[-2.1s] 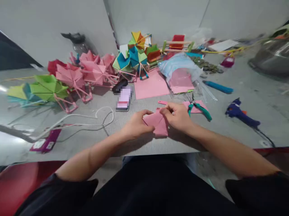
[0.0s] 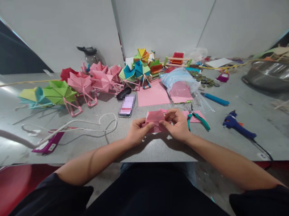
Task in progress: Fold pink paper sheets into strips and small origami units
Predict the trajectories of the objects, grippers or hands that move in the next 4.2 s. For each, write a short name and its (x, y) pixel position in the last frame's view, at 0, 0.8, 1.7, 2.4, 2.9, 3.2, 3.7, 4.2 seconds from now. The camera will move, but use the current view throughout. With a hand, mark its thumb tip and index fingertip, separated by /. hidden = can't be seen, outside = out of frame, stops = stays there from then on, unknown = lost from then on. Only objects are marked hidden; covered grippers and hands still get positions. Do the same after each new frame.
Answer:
left hand: (155, 124)/(154, 127) (154, 122)/(151, 127) (148, 126)/(149, 126) (154, 124)/(147, 114) (155, 124)/(154, 119) (153, 123)/(152, 126) (156, 122)/(155, 121) (154, 124)/(155, 124)
right hand: (158, 122)/(165, 116) (158, 122)/(163, 116) (162, 124)/(161, 122) (162, 124)/(162, 126) (157, 121)/(157, 121) (157, 121)/(156, 121) (157, 121)/(156, 120) (157, 122)/(159, 126)

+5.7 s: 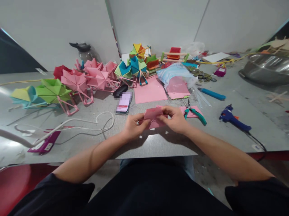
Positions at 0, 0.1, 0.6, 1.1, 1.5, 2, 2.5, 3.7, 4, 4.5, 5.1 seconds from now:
pink folded paper piece: (154, 116) (154, 118) (155, 121) (153, 120) (154, 121) (152, 122) (152, 120) (149, 122) (150, 124) (151, 126) (149, 132)
left hand: (150, 121)/(153, 121) (149, 121)/(153, 119) (143, 122)/(151, 122) (149, 122)/(148, 114) (150, 121)/(153, 121) (149, 122)/(151, 122) (147, 119)/(147, 121) (149, 118)/(151, 121) (146, 118)/(149, 116) (149, 123)/(149, 125) (149, 124)/(148, 126)
right hand: (156, 116)/(155, 115) (156, 116)/(157, 117) (161, 116)/(159, 119) (158, 117)/(156, 113) (156, 117)/(155, 117) (154, 121)/(153, 123) (156, 118)/(156, 121) (152, 120)/(152, 119) (153, 121)/(154, 117) (154, 121)/(155, 116) (152, 124)/(153, 124)

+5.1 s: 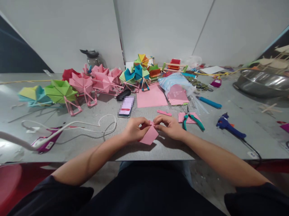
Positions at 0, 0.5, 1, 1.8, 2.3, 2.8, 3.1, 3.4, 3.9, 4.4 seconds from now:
pink folded paper piece: (150, 134) (151, 133) (151, 134) (152, 135) (165, 131) (157, 117) (156, 119) (154, 120) (152, 123) (149, 127)
left hand: (151, 127)/(149, 129) (151, 128)/(153, 125) (149, 127)/(153, 124) (152, 127)/(155, 123) (152, 128)/(152, 129) (152, 122)/(150, 122) (153, 126)/(153, 122) (154, 126)/(153, 121) (154, 126)/(152, 121) (152, 128)/(152, 124)
right hand: (154, 127)/(154, 127) (155, 124)/(155, 125) (155, 125)/(153, 127) (153, 125)/(156, 129) (159, 118)/(154, 120) (158, 120)/(160, 118) (159, 121)/(163, 112) (160, 121)/(164, 114) (161, 121)/(159, 120) (158, 124)/(154, 125)

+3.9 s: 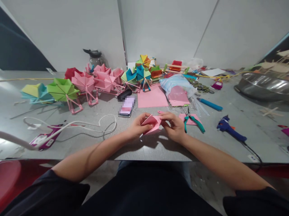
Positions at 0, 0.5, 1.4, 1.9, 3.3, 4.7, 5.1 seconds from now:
pink folded paper piece: (152, 123) (150, 127) (150, 128) (152, 123) (153, 131) (150, 121) (148, 113)
stack of folded pink paper units: (190, 119) (190, 119) (190, 119) (190, 119) (190, 119) (189, 111) (173, 111)
left hand: (154, 126)/(152, 121) (153, 128)/(152, 124) (155, 127)/(155, 123) (150, 123)/(154, 116) (153, 128)/(150, 131) (148, 124)/(149, 118) (147, 119)/(149, 117)
right hand: (161, 122)/(159, 120) (158, 124)/(154, 125) (158, 124)/(156, 127) (160, 119)/(161, 119) (156, 124)/(166, 130) (190, 112)/(195, 109) (176, 112)/(179, 109)

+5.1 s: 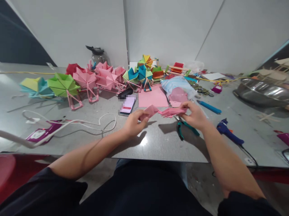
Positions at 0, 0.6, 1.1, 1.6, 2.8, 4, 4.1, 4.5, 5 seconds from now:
pink folded paper piece: (149, 112) (155, 116) (155, 113) (154, 114) hidden hidden hidden hidden hidden
stack of folded pink paper units: (173, 112) (159, 119) (159, 118) (158, 118) (157, 117) (155, 121) stops
left hand: (148, 118)/(149, 117) (151, 122)/(152, 126) (144, 121)/(150, 119) (148, 120)/(147, 121) (147, 118)/(143, 117) (147, 128)/(153, 117) (148, 130)/(154, 117) (154, 127)/(154, 114) (150, 128)/(156, 115)
right hand: (176, 113)/(179, 110) (159, 120)/(163, 114) (162, 121)/(164, 117) (162, 118)/(165, 116) (162, 119)/(166, 117) (159, 123)/(155, 110) (157, 124)/(153, 111) (156, 124)/(151, 114) (156, 124)/(150, 116)

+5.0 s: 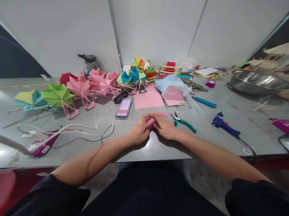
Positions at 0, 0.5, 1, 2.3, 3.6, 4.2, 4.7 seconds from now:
stack of folded pink paper units: (150, 122) (179, 107) (180, 107) (180, 102) (184, 105) (188, 107) (192, 107)
left hand: (148, 129)/(152, 116) (147, 127)/(149, 115) (144, 125)/(148, 118) (145, 127)/(150, 124) (155, 138)/(160, 135) (178, 110)/(179, 107) (178, 103)/(177, 104)
right hand: (153, 125)/(147, 117) (182, 106)/(180, 104) (187, 104)/(186, 103) (175, 110)/(177, 94) (185, 105)/(184, 106) (189, 106)/(188, 107) (195, 107)/(194, 107)

